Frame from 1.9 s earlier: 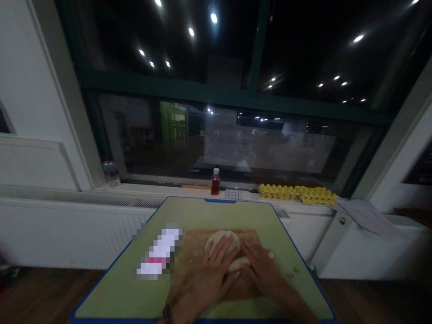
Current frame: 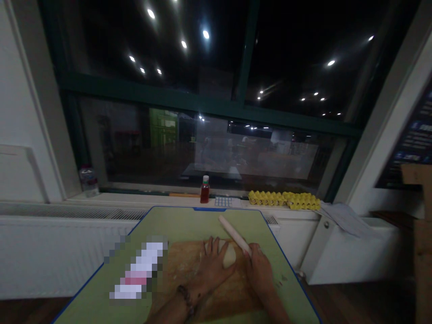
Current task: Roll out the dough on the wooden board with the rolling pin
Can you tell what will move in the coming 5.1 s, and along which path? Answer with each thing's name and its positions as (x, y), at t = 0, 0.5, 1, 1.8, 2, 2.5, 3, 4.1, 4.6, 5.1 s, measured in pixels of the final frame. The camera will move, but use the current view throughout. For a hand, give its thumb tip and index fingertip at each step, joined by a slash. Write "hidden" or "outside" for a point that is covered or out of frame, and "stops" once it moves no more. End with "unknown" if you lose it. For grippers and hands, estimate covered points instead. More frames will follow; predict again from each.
wooden rolling pin: (238, 238) (232, 240) (225, 262) (221, 275) (220, 271) (221, 279) (223, 279) (214, 250) (221, 252) (225, 259)
flat round of dough: (224, 254) (210, 259) stops
left hand: (235, 267)/(228, 245) (213, 281)/(225, 262) (210, 254)/(217, 245) (206, 273)/(215, 253) (207, 265)/(212, 246) (205, 277)/(213, 255) (206, 275)/(214, 253) (207, 243)/(207, 229) (217, 260)/(217, 240) (225, 279)/(229, 256)
right hand: (247, 251)/(246, 252) (245, 253)/(243, 250) (232, 266)/(229, 256) (237, 266)/(232, 250) (235, 260)/(230, 246) (238, 271)/(231, 255) (235, 270)/(227, 253) (220, 236)/(219, 229) (227, 247)/(224, 239) (232, 254)/(227, 244)

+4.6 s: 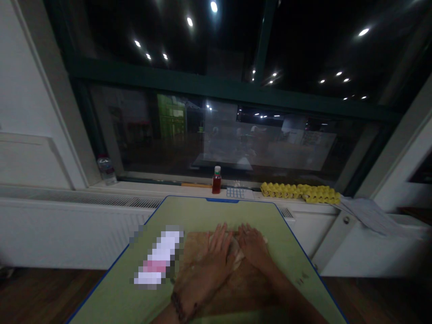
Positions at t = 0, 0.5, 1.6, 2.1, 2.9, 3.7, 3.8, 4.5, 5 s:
wooden rolling pin: (236, 243) (240, 251) (259, 266) (267, 249) (244, 239) stops
left hand: (233, 251)/(232, 231) (242, 271)/(246, 248) (212, 262)/(214, 246) (215, 274)/(212, 250) (212, 273)/(210, 251) (232, 263)/(230, 233) (235, 272)/(237, 237) (246, 268)/(242, 242) (240, 249)/(237, 233)
right hand: (242, 238)/(237, 230) (246, 246)/(241, 235) (281, 280)/(274, 267) (281, 279)/(276, 260) (259, 260)/(255, 249) stops

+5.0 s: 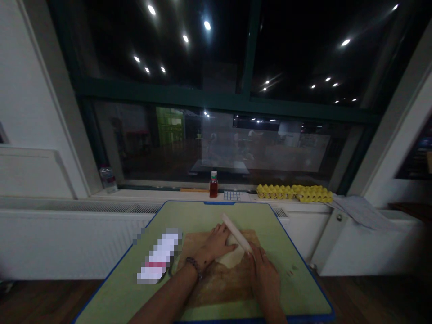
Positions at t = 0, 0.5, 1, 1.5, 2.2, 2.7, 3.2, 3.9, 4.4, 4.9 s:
wooden rolling pin: (240, 238) (239, 238) (235, 246) (231, 262) (228, 276) (229, 275) (230, 273) (228, 249) (228, 248) (227, 245)
left hand: (236, 248)/(233, 233) (228, 241)/(222, 233) (219, 250)/(217, 244) (219, 237)/(218, 231) (216, 258)/(220, 241) (216, 259)/(221, 241) (216, 260)/(221, 242) (214, 227)/(213, 213) (215, 225)/(213, 215) (214, 224)/(209, 218)
right hand: (252, 256)/(249, 247) (252, 257)/(250, 247) (252, 259)/(245, 248) (243, 269)/(235, 258) (242, 267)/(240, 252) (240, 265)/(238, 249) (240, 264)/(238, 248) (234, 231)/(235, 223) (232, 227)/(233, 222) (235, 222)/(232, 220)

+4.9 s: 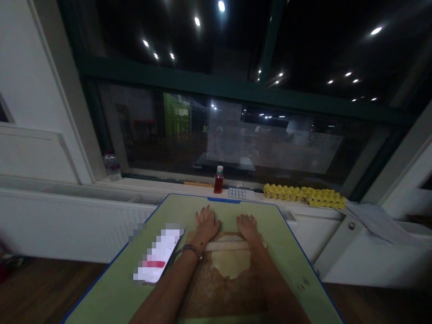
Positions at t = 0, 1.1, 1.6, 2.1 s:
wooden rolling pin: (231, 246) (231, 244) (232, 249) (233, 265)
left hand: (217, 221)/(213, 215) (220, 218)/(217, 209) (222, 222)/(219, 215) (229, 248)/(225, 238)
right hand: (240, 222)/(237, 219) (240, 218)/(235, 217) (235, 227)/(237, 223) (236, 249)/(238, 237)

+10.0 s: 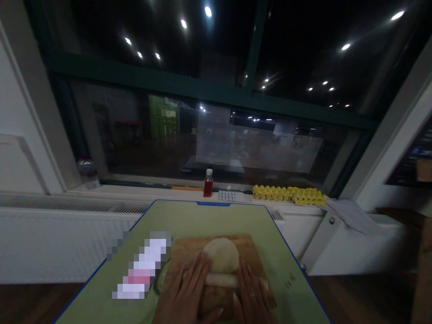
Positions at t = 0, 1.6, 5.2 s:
left hand: (217, 306)/(210, 262) (211, 306)/(214, 276) unknown
right hand: (236, 293)/(241, 271) (237, 291)/(242, 269) (235, 279)/(237, 259)

